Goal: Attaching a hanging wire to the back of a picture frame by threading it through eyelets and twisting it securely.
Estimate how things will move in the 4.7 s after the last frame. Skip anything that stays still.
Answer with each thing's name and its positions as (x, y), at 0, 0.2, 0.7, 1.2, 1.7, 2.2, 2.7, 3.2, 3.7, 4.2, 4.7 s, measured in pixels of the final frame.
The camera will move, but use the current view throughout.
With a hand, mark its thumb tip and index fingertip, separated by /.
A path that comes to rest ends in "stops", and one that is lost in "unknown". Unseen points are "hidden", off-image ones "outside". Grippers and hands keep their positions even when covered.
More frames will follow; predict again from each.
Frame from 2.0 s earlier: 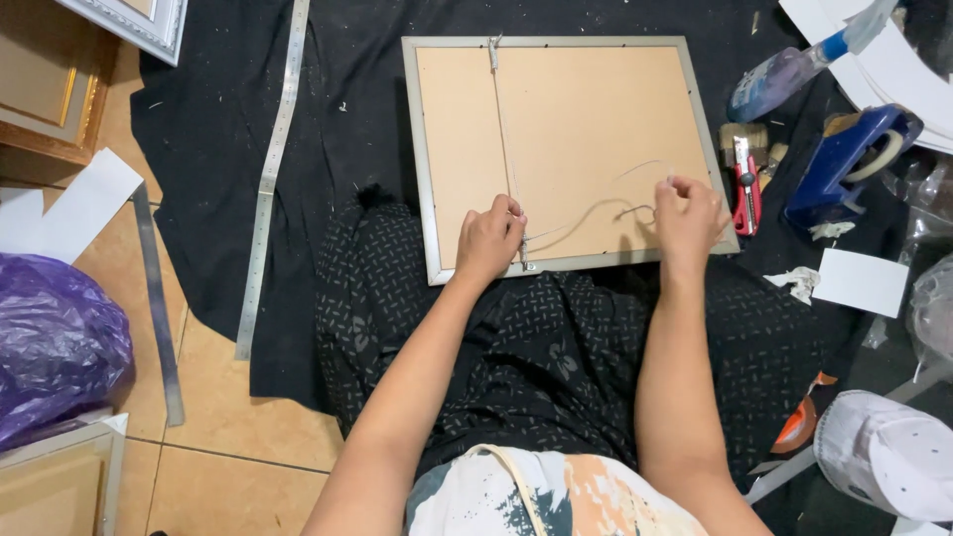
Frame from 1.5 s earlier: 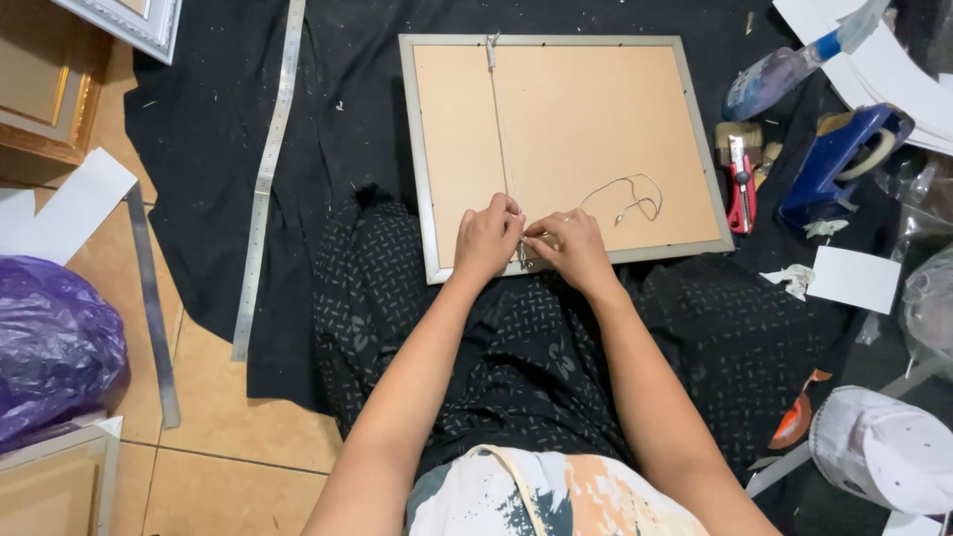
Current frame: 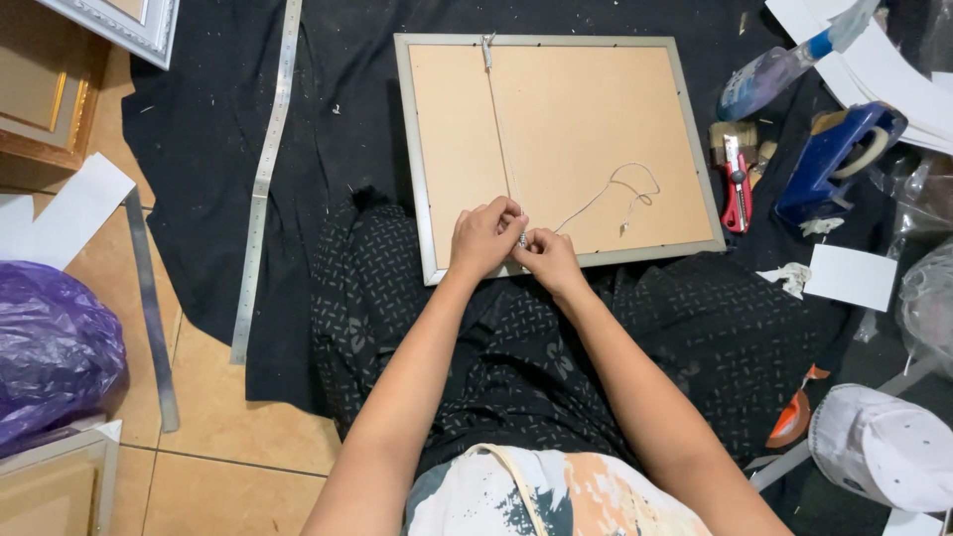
right hand: (511, 257)/(521, 255) (521, 250)/(527, 248) (533, 239)/(529, 246) (603, 188)/(602, 203) (673, 167)/(665, 153) (528, 243)/(530, 226) (527, 248)/(526, 242) (531, 247)/(524, 245) (511, 251)/(523, 254) (525, 257)/(531, 256) (545, 231)/(537, 236)

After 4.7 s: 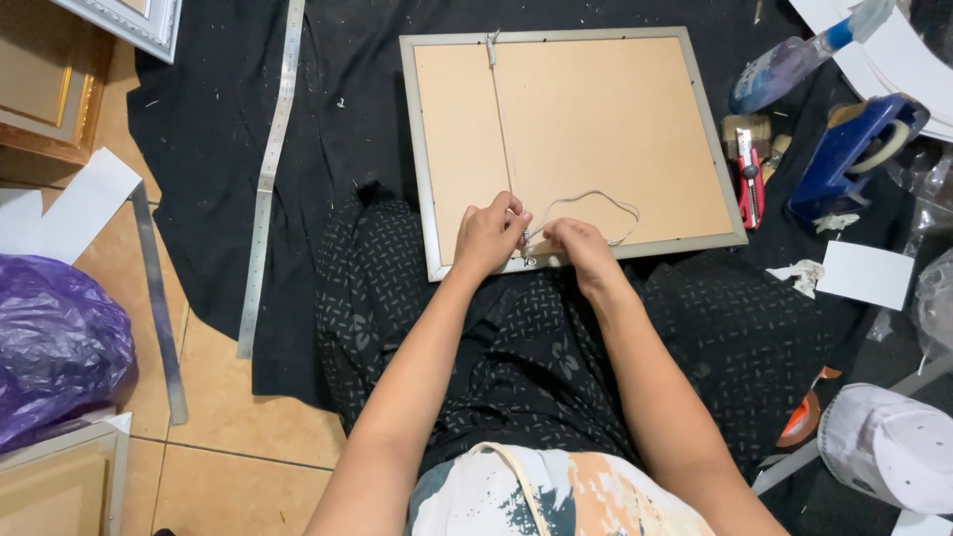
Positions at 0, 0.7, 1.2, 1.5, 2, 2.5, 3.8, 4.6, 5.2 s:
right hand: (551, 228)/(543, 233) (656, 176)/(650, 197) (748, 174)/(727, 189) (722, 162)/(719, 153) (529, 245)/(533, 232) (527, 248)/(532, 242) (531, 244)/(541, 239) (533, 244)/(531, 242) (528, 251)/(527, 250)

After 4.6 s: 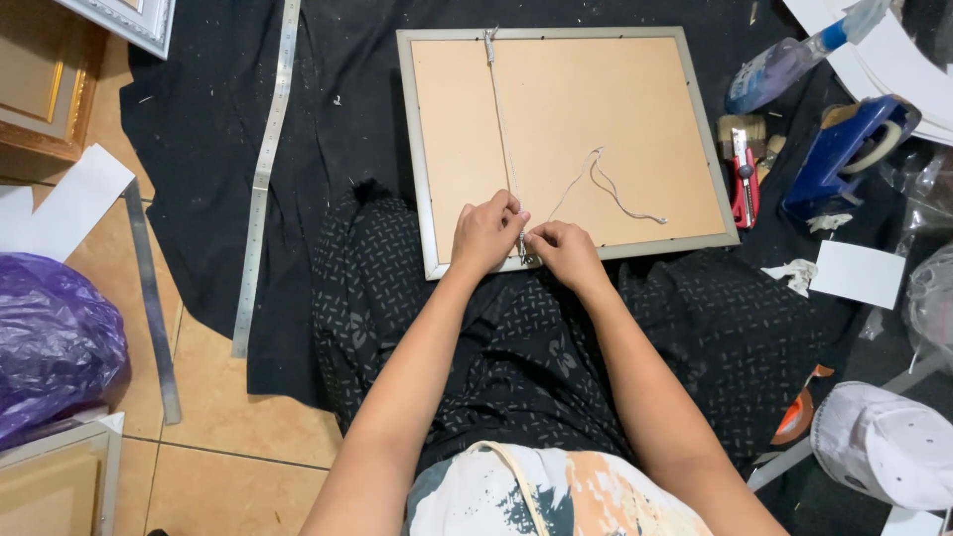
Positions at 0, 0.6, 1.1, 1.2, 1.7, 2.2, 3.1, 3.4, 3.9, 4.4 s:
right hand: (531, 243)/(529, 241) (526, 250)/(525, 249) (515, 254)/(526, 253) (519, 254)/(526, 253) (522, 255)/(532, 253) (529, 254)/(534, 255) (535, 241)/(533, 252) (543, 222)/(542, 235) (578, 193)/(565, 213) (640, 174)/(632, 203)

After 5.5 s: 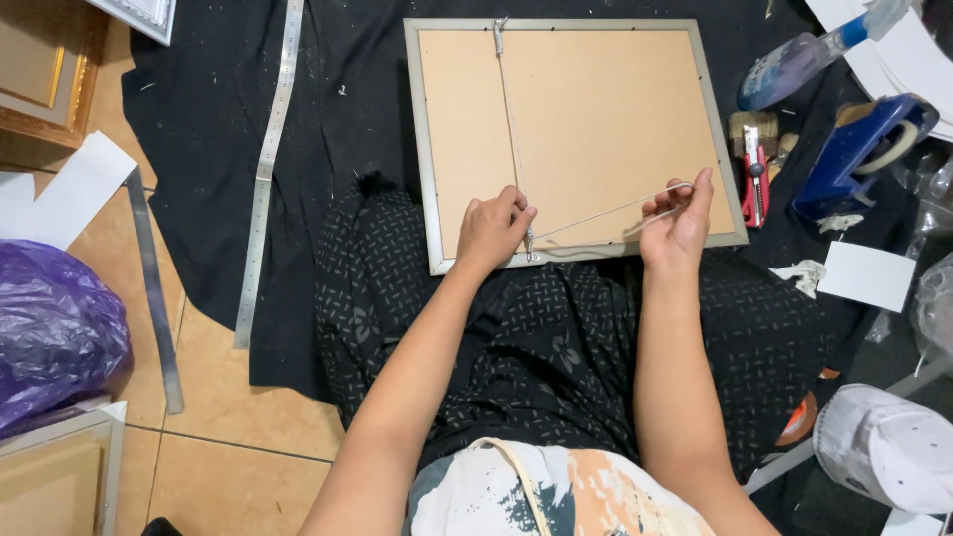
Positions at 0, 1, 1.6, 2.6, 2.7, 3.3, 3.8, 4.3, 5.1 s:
right hand: (715, 168)/(690, 194) (538, 245)/(538, 225) (610, 184)/(613, 191) (540, 245)/(540, 242) (543, 239)/(545, 238) (564, 222)/(563, 225) (539, 239)/(542, 231) (543, 250)/(543, 247) (548, 238)/(545, 236)

